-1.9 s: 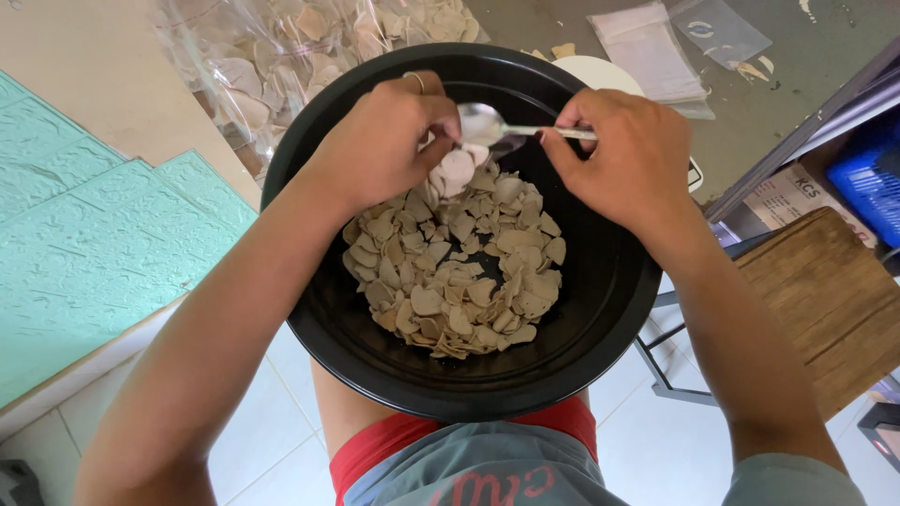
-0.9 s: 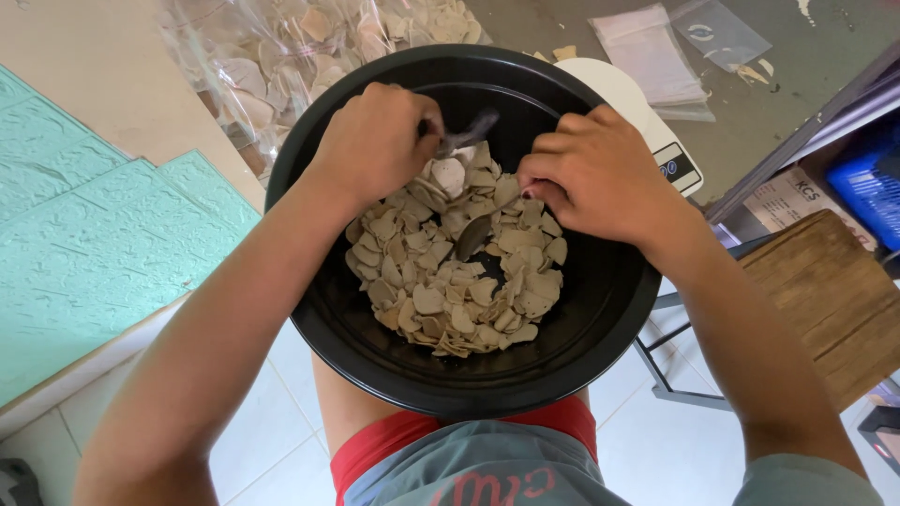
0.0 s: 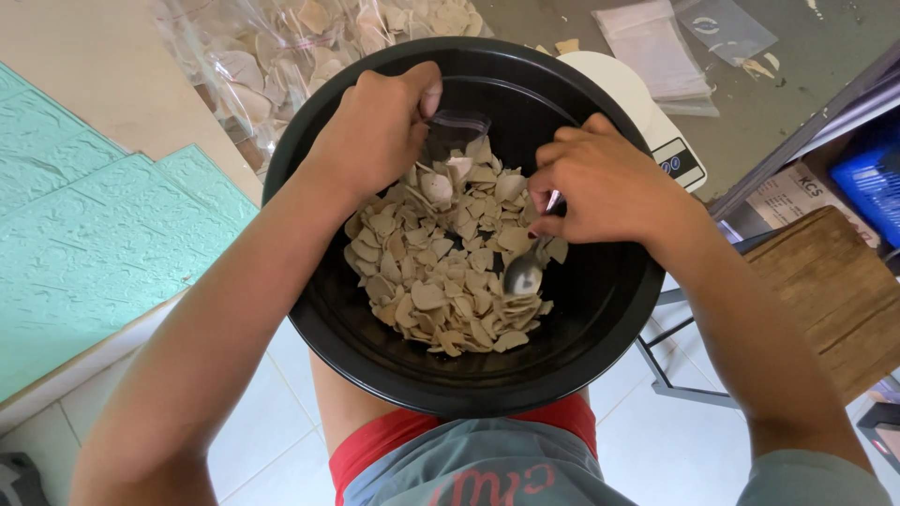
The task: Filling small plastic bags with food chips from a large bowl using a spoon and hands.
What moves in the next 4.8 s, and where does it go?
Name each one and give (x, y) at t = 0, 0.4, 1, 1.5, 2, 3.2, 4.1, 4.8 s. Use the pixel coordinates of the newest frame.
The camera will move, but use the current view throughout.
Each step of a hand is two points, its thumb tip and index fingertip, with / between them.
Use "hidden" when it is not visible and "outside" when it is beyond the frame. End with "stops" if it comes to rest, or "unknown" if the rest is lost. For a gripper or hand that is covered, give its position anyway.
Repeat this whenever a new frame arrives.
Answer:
metal spoon: (537, 247) (524, 253) (517, 277) (504, 202) (507, 166) (504, 177) (505, 190) outside
small clear plastic bag of chips: (450, 166) (453, 166) (454, 167) (461, 166) (460, 168) (463, 170) (501, 136) (463, 57)
left hand: (399, 122)/(418, 119) (407, 122)/(432, 132) (417, 130)/(438, 140) (404, 138)/(451, 137) (417, 131)/(459, 137) (425, 152)/(461, 145) (466, 190)/(478, 69) (479, 159)/(473, 64)
right hand: (533, 239)/(553, 222) (537, 239)/(540, 236) (530, 255)/(536, 254) (520, 166)/(558, 178) (518, 163)/(572, 170) (511, 178)/(582, 194) (535, 125)/(522, 134) (605, 62)/outside

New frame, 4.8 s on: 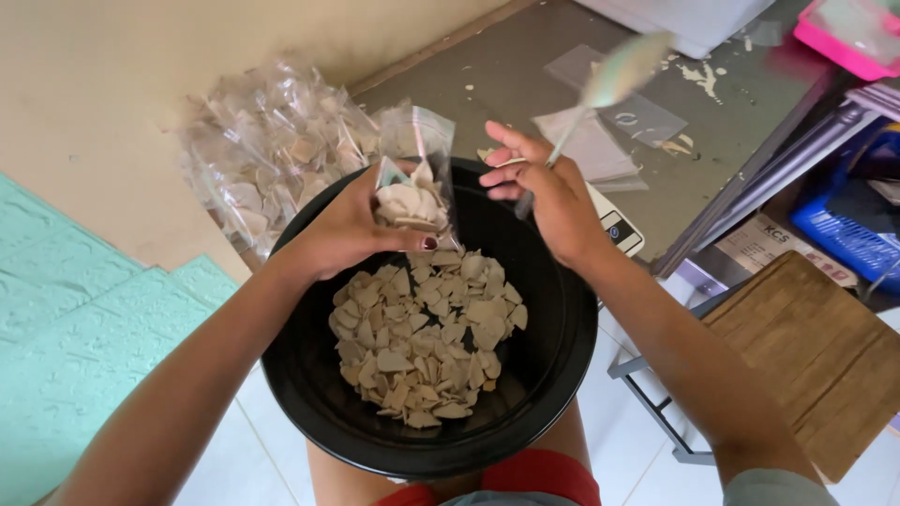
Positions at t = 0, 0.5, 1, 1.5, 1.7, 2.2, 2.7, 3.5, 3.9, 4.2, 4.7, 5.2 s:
metal spoon: (579, 119) (506, 123) (665, 83) (613, 130) (574, 132) (599, 123) (612, 123) (582, 130) (495, 120) (455, 109) (456, 146) (454, 181)
small clear plastic bag of chips: (413, 183) (420, 170) (541, 121) (556, 181) (545, 179) (547, 181) (547, 181) (557, 147) (448, 124) (395, 143) (388, 184) (402, 199)
left hand: (433, 255)/(425, 183) (454, 239)/(434, 157) (406, 256)/(408, 192) (375, 275)/(383, 249) (374, 277)/(381, 254) (378, 273)/(385, 255) (379, 274)/(387, 256) (391, 263)/(386, 228) (454, 231)/(416, 148) (431, 200)/(403, 161) (407, 229)/(392, 189) (404, 238)/(391, 197)
right hand: (521, 175)/(491, 132) (463, 188)/(461, 163) (583, 130)/(580, 123) (577, 169)/(577, 167) (568, 165)/(558, 170) (604, 146)/(582, 154) (613, 149)/(596, 154) (570, 155)/(576, 150) (471, 127)/(485, 118) (463, 138)/(474, 122) (477, 151)/(485, 158) (469, 185)/(476, 188)

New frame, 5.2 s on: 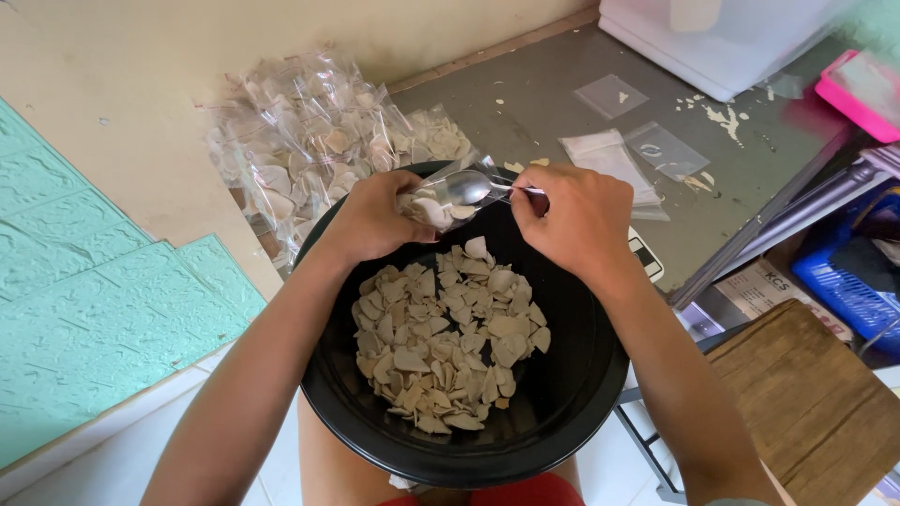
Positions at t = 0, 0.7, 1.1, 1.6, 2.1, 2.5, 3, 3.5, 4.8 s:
small clear plastic bag of chips: (444, 200) (444, 200) (446, 203) (445, 199) (435, 196) (442, 203) (438, 203) (426, 194) (457, 182)
left hand: (441, 239)/(430, 197) (440, 239)/(431, 199) (443, 236)/(434, 202) (443, 237)/(425, 193) (434, 237)/(423, 203) (448, 234)/(430, 209) (445, 231)/(422, 200) (434, 220)/(416, 203) (471, 264)/(480, 170)
right hand: (517, 193)/(522, 196) (522, 188)/(527, 199) (517, 194)/(526, 206) (521, 194)/(531, 208) (532, 179)/(545, 194) (521, 186)/(531, 195) (526, 197)/(539, 208) (523, 192)/(537, 210) (494, 198)/(510, 202)

